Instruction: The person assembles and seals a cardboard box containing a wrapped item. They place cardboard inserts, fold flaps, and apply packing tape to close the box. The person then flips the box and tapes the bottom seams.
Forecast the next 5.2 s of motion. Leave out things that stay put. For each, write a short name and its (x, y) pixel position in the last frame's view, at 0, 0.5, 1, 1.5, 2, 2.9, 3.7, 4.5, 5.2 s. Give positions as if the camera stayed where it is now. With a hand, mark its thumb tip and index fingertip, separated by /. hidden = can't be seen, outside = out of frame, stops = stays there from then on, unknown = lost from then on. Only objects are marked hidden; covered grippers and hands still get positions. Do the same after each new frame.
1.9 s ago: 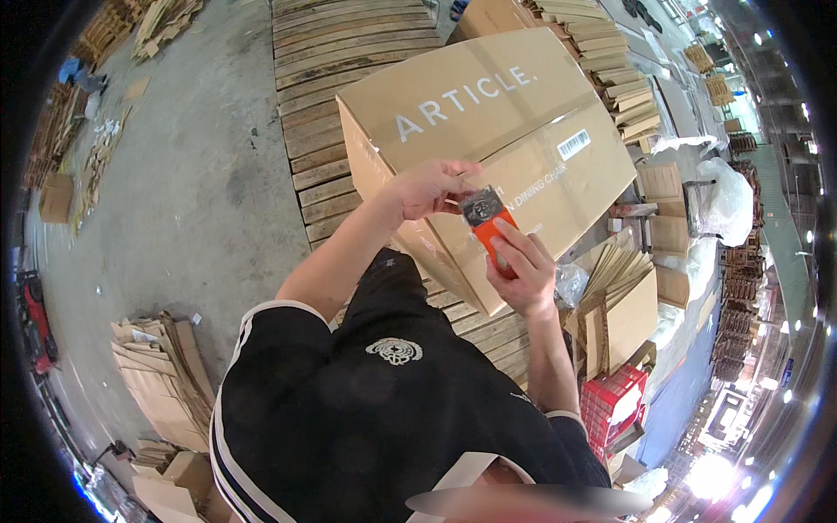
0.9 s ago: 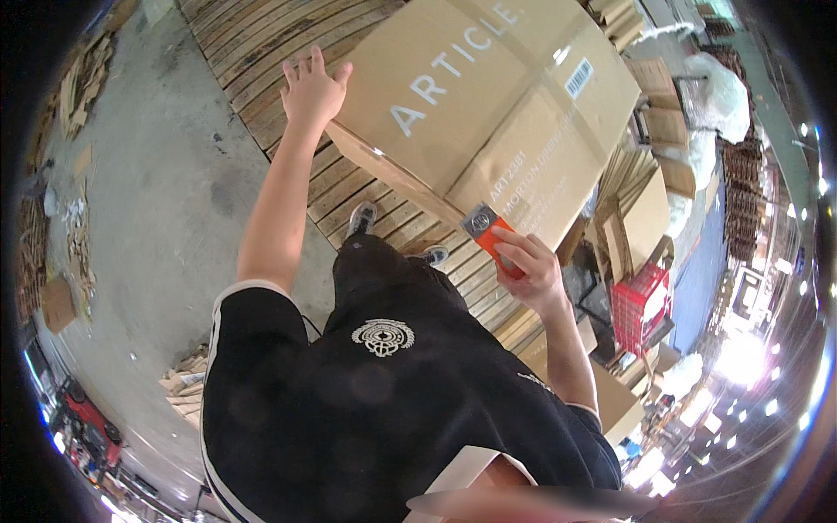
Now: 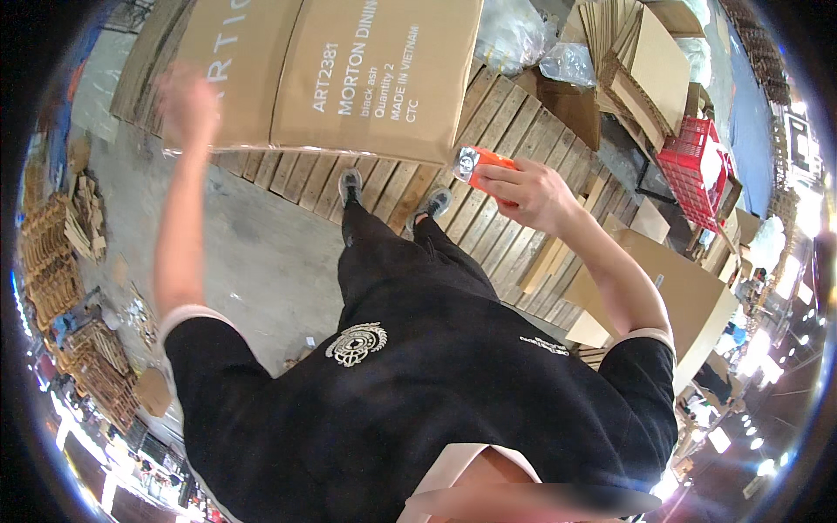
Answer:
orange tape dispenser with tape roll: (487, 167) (491, 198) (493, 220) (495, 236) (440, 321) hidden (654, 402) (690, 345) (680, 335)
left hand: (210, 85)/(193, 68) (453, 162)/(460, 144) (235, 144)/(228, 97) (288, 170)/(288, 146) (434, 127)/(423, 125) (746, 379)/(744, 393) (710, 325)/(716, 325) (699, 312)/(705, 312) (696, 314)/(701, 315)
right hand: (505, 200)/(485, 186) (503, 210)/(505, 209) (462, 295)/(473, 297) (489, 246)/(502, 249) (460, 322)/(457, 324) (534, 298)/(522, 298) (661, 401)/(656, 409) (696, 351)/(697, 358) (688, 353)/(686, 354)

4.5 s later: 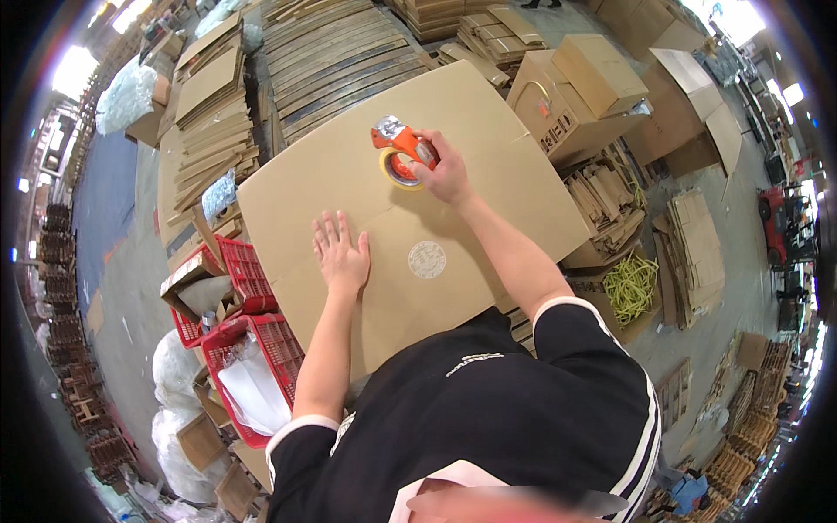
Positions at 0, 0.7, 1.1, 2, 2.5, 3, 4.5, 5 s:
orange tape dispenser with tape roll: (405, 156) (413, 180) (416, 198) (416, 201) (456, 172) (393, 147) (501, 344) (512, 377)
large cardboard box with round stamp: (412, 216) (427, 239) stops
left hand: (362, 235)/(337, 213) (370, 233)/(349, 211) (368, 235)/(346, 216) (377, 239)/(354, 219) (383, 272)/(368, 245) (399, 279)/(383, 251) (407, 292)/(389, 263) (406, 296)/(389, 266)
right hand: (419, 169)/(420, 139) (436, 166)/(435, 155) (580, 114)/(563, 116) (424, 204)/(437, 191) (453, 180)/(456, 161) (380, 136)/(387, 120) (490, 343)/(498, 332) (515, 388)/(519, 379)

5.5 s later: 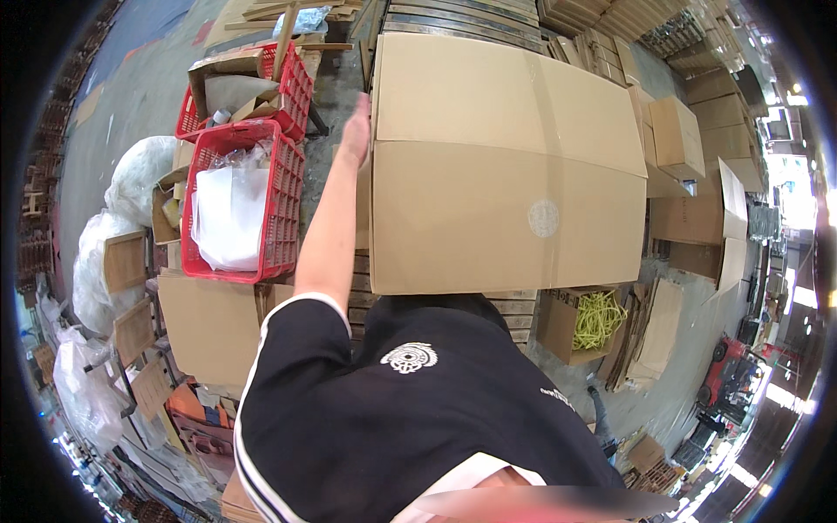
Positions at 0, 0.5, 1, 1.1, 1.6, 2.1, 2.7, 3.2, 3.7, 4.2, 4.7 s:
orange tape dispenser with tape roll: (534, 276) (538, 235) (542, 173) (431, 138) (358, 163) (453, 73) (510, 39) (328, 170) (357, 178) (670, 212) (600, 221)
left hand: (364, 96)/(366, 97) (382, 91)/(386, 95) (468, 192)/(444, 147) (471, 192)/(445, 147) (477, 202)/(451, 158) (465, 202)/(434, 155) (461, 188)/(423, 153) (476, 194)/(439, 158) (480, 200)/(441, 163) (451, 208)/(416, 174) (492, 260)/(470, 250)
right hand: (528, 385)/(536, 388) (537, 397)/(544, 395) (552, 192)/(549, 162) (444, 150)/(432, 124) (337, 170)/(339, 164) (413, 66)/(419, 48) (533, 18)/(509, 10) (307, 181)/(307, 168) (344, 192)/(346, 179) (684, 227)/(672, 211) (608, 226)/(603, 223)

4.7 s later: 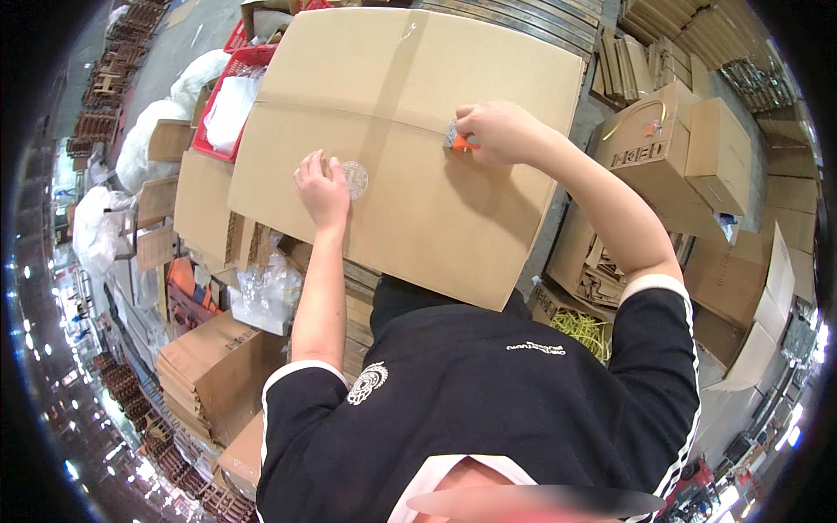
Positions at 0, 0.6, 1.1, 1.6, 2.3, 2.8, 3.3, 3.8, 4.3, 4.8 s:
orange tape dispenser with tape roll: (463, 137) (545, 183) (590, 187) (580, 142) (537, 272) (542, 281) (588, 203) (580, 113) (561, 208) (507, 312)
left hand: (335, 158)/(321, 145) (504, 152)/(483, 112) (523, 210)/(527, 188) (548, 205)/(545, 197) (569, 164)/(563, 158) (504, 305)/(508, 291) (513, 318)/(516, 307) (391, 263)/(397, 251) (433, 239)/(444, 224) (530, 236)/(545, 228)
right hand: (477, 148)/(474, 143) (552, 187)/(544, 179) (564, 203)/(561, 201) (577, 147)/(574, 136) (551, 284)/(548, 280) (528, 304)/(529, 303) (588, 186)/(593, 176) (577, 86)/(588, 93) (560, 185)/(566, 182) (515, 292)/(522, 285)

